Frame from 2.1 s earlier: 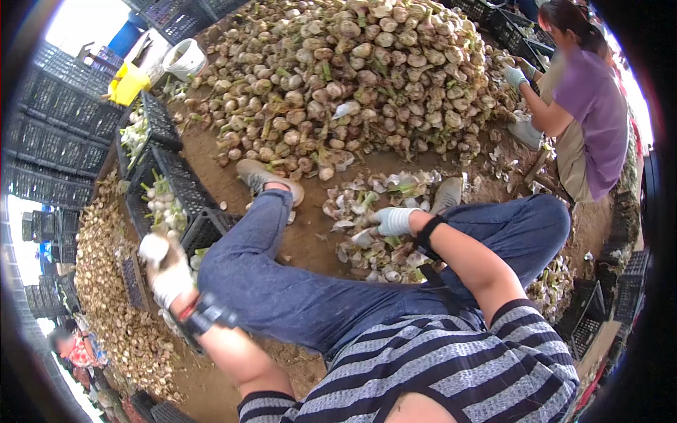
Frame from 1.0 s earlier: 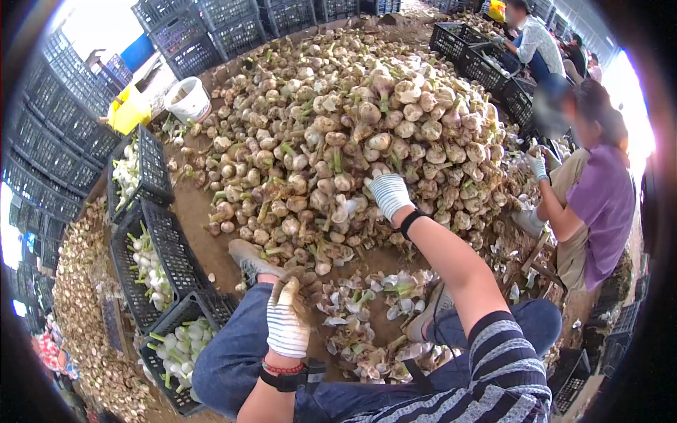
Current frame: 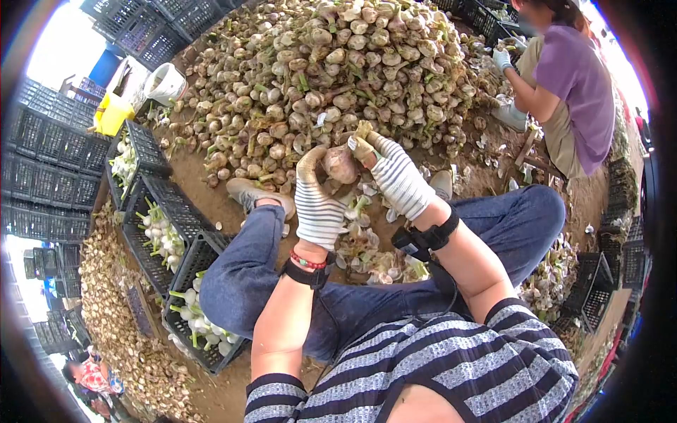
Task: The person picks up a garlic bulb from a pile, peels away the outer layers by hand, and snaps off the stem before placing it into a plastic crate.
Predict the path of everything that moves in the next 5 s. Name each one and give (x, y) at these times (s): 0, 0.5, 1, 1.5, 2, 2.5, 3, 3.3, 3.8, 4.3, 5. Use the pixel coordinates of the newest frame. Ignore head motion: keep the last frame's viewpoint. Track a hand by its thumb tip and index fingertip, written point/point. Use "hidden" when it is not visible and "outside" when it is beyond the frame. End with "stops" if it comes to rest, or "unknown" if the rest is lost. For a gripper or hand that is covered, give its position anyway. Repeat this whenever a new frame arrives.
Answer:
garlic bulb: (340, 164) (344, 171) (347, 169) (323, 170) (317, 170) (326, 174) (301, 178) (310, 162) (340, 176) (175, 308) hidden
left hand: (357, 182)/(322, 151) (364, 189)/(327, 158) (330, 161)/(349, 150) (323, 157)/(326, 157) (315, 176)/(304, 167) (308, 187)/(301, 178) (278, 182)/(289, 171) (290, 176)/(299, 170) (314, 180)/(318, 174) (148, 299)/(132, 303) (311, 172)/(309, 167)
right hand: (351, 143)/(344, 136) (358, 156)/(352, 154) (376, 168)/(365, 163) (361, 176)/(353, 169) (353, 169)/(345, 152) (368, 172)/(377, 165) (336, 184)/(333, 184) (373, 284)/(352, 279) (361, 187)/(359, 183) (380, 222)/(381, 220) (348, 124)/(356, 106)

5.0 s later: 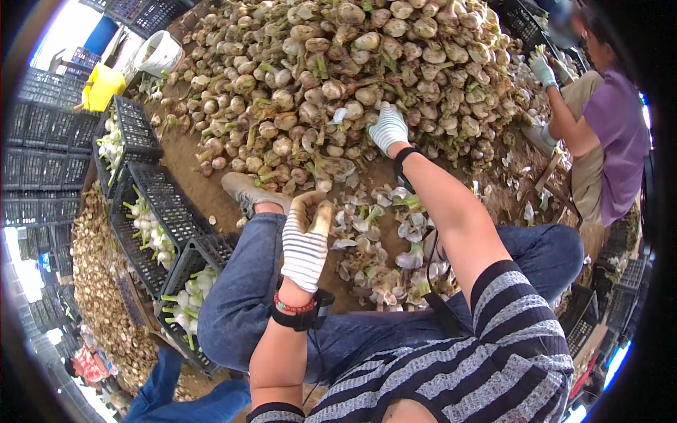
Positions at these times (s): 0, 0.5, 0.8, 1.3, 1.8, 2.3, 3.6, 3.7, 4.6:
garlic bulb: (383, 108) (362, 201) (380, 229) (370, 232) (371, 236) (382, 246) (368, 224) (368, 231) (352, 220)
left hand: (329, 206)/(327, 196) (382, 222)/(358, 184) (383, 236)/(374, 211) (389, 239)/(361, 212) (377, 233)/(370, 215) (363, 249)/(363, 233) (355, 243)/(354, 232) (342, 245)/(339, 237) (313, 225)/(312, 207)
right hand: (372, 126)/(384, 104) (390, 198)/(370, 186) (405, 226)/(386, 196) (395, 221)/(384, 203) (400, 246)/(389, 228) (414, 229)/(411, 215) (405, 216)/(414, 211) (411, 219)/(415, 211) (373, 237)/(369, 225)

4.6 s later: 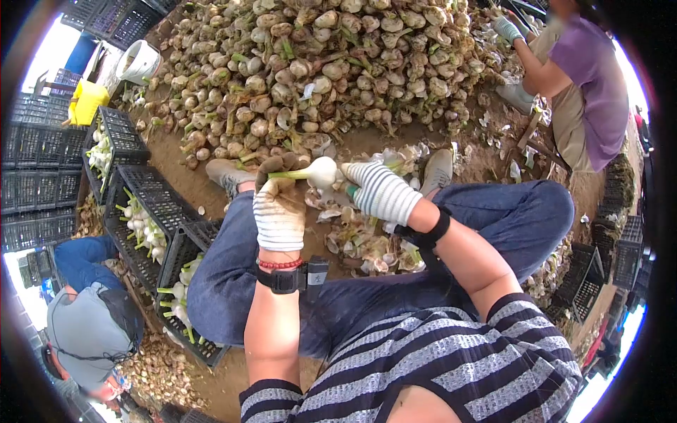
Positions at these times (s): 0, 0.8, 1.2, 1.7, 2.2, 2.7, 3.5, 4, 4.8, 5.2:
garlic bulb: (322, 172) (248, 191) (254, 189) (275, 193) (325, 207) (320, 213) (278, 206) (265, 210) (281, 203) (283, 199)
garlic bulb: hidden hidden hidden hidden (332, 172) (323, 181) (383, 193) stops
left hand: (284, 181)/(281, 163) (218, 170)/(232, 172) (227, 174)/(243, 175) (257, 179)/(258, 166) (328, 178)/(312, 153) (333, 199)/(309, 167) (269, 183)/(259, 171) (253, 192)/(255, 178) (281, 191)/(277, 177) (270, 178)/(272, 169)
right hand: (344, 187)/(340, 177) (329, 180)/(328, 165) (430, 266)/(432, 263) (376, 121)/(372, 121) (344, 169)/(323, 154) (340, 177)/(330, 162) (397, 166)/(402, 136) (354, 215)/(357, 215) (357, 223)/(356, 219) (359, 226)/(352, 216)

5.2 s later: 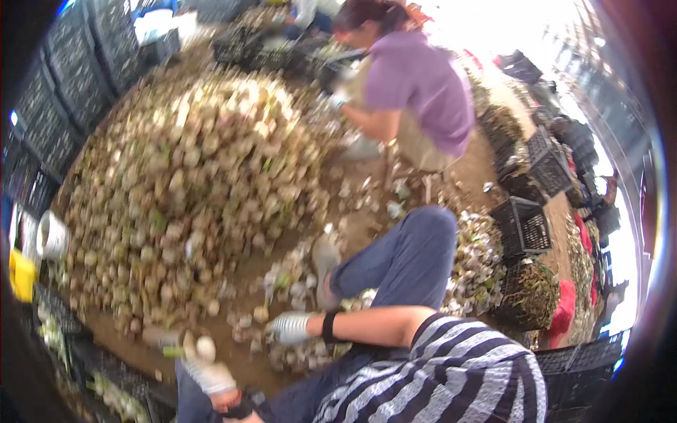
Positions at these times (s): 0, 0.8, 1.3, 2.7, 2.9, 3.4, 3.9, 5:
garlic bulb: (204, 348) (221, 339) (233, 340) (224, 351) (220, 356) (227, 351) (231, 358) (237, 353)
garlic bulb: (261, 314) (244, 311) (199, 349) (208, 367) (198, 379) (200, 375) (212, 385) (219, 388)
left hand: (187, 336)/(186, 329) (206, 319)/(202, 318) (230, 320)/(224, 310) (205, 332)/(206, 327) (205, 337)/(202, 331) (228, 336)/(220, 332) (227, 343)/(203, 323) (252, 336)/(218, 325)
right hand: (279, 340)/(270, 335) (267, 318)/(254, 309) (246, 306)/(235, 296) (247, 309)/(243, 304) (275, 281)/(266, 270) (237, 323)/(239, 313) (242, 341)/(224, 313) (229, 321)/(228, 317)

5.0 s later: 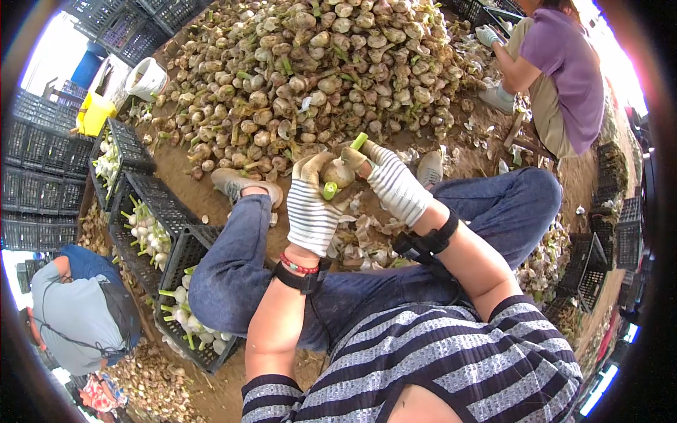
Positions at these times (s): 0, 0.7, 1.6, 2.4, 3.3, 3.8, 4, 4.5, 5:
garlic bulb: (329, 196) (334, 195) (313, 200) (116, 274) hidden hidden hidden hidden hidden
garlic bulb: hidden hidden hidden hidden hidden hidden (261, 93) (278, 148) (280, 149)
left hand: (354, 185)/(328, 155) (355, 179)/(325, 151) (311, 172)/(316, 166) (91, 291)/(111, 268) (224, 157)/(233, 152) (239, 156)/(240, 151) (251, 148)/(248, 135) (280, 162)/(258, 130) (297, 162)/(262, 134)
right hand: (347, 151)/(341, 155) (364, 160)/(359, 156) (388, 171)/(376, 153) (341, 204)/(338, 203) (281, 100)/(275, 100) (290, 88)/(271, 80) (256, 85)/(253, 88) (308, 133)/(291, 129) (302, 141)/(295, 130)

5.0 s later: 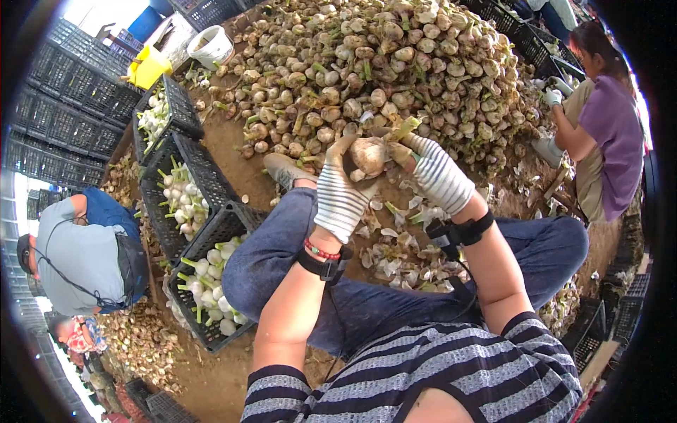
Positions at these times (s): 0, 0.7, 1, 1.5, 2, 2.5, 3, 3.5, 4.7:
garlic bulb: (368, 155) (364, 163) (336, 157) (329, 151) (348, 143) (347, 143) (176, 239) hidden hidden
garlic bulb: hidden hidden hidden hidden hidden hidden hidden (373, 96) (380, 159)
left hand: (381, 173)/(359, 136) (384, 164)/(362, 144) (307, 143)/(312, 137) (315, 150)/(310, 151) (342, 172)/(350, 146) (316, 156)/(329, 144) (150, 241)/(147, 231) (322, 160)/(315, 151) (392, 178)/(369, 146)
right hand: (392, 154)/(385, 140) (395, 173)/(388, 162) (397, 184)/(391, 178) (382, 166)/(375, 157) (370, 149)/(374, 139) (404, 208)/(396, 191) (388, 149)/(387, 148) (373, 102)/(375, 87) (405, 153)/(394, 152)

